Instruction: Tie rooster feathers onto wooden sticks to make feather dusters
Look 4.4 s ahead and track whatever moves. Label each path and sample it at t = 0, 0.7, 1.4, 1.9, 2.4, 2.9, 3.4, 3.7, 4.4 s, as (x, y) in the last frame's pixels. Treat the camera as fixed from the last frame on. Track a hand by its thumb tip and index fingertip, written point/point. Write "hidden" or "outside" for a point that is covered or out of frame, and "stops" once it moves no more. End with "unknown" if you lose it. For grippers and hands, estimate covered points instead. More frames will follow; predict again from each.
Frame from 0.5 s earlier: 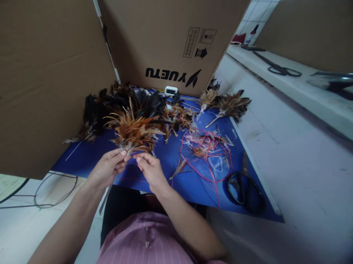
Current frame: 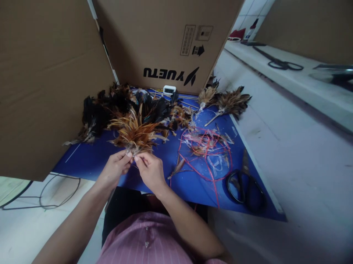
orange and black feather duster on a stick: (135, 132) (150, 127) (164, 127) (165, 131) (163, 132) (146, 128) (114, 116) (95, 111) (120, 125)
red binding string: hidden hidden hidden hidden hidden hidden (149, 145) (133, 148) (138, 153)
small brown feather tuft: (184, 118) (184, 118) (184, 118) (184, 118) (184, 118) (184, 118) (184, 118) (184, 118) (178, 125)
left hand: (135, 153)/(131, 161) (143, 152)/(143, 145) (150, 153)/(150, 149) (157, 154)/(151, 151) (156, 154)/(149, 163) (144, 148)/(141, 151) (117, 136)/(113, 143) (98, 139)/(95, 146) (121, 147)/(118, 153)
right hand: (138, 157)/(134, 159) (149, 151)/(153, 162) (156, 151)/(158, 163) (158, 155)/(154, 164) (153, 155)/(151, 162) (144, 150)/(142, 156) (177, 150)/(173, 153) (181, 152)/(179, 156) (178, 136)/(179, 140)

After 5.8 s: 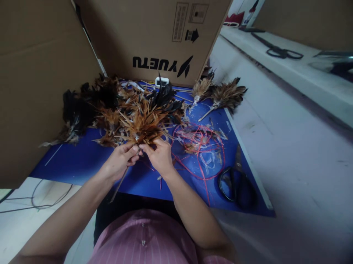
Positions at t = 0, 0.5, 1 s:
orange and black feather duster on a stick: (145, 123) (135, 126) (111, 126)
red binding string: (148, 166) (139, 161) (132, 157)
left hand: (143, 148)/(141, 152) (138, 152)/(135, 157) (114, 155)/(112, 161)
right hand: (141, 144)/(144, 148) (136, 148)/(140, 145) (141, 161)/(140, 157)

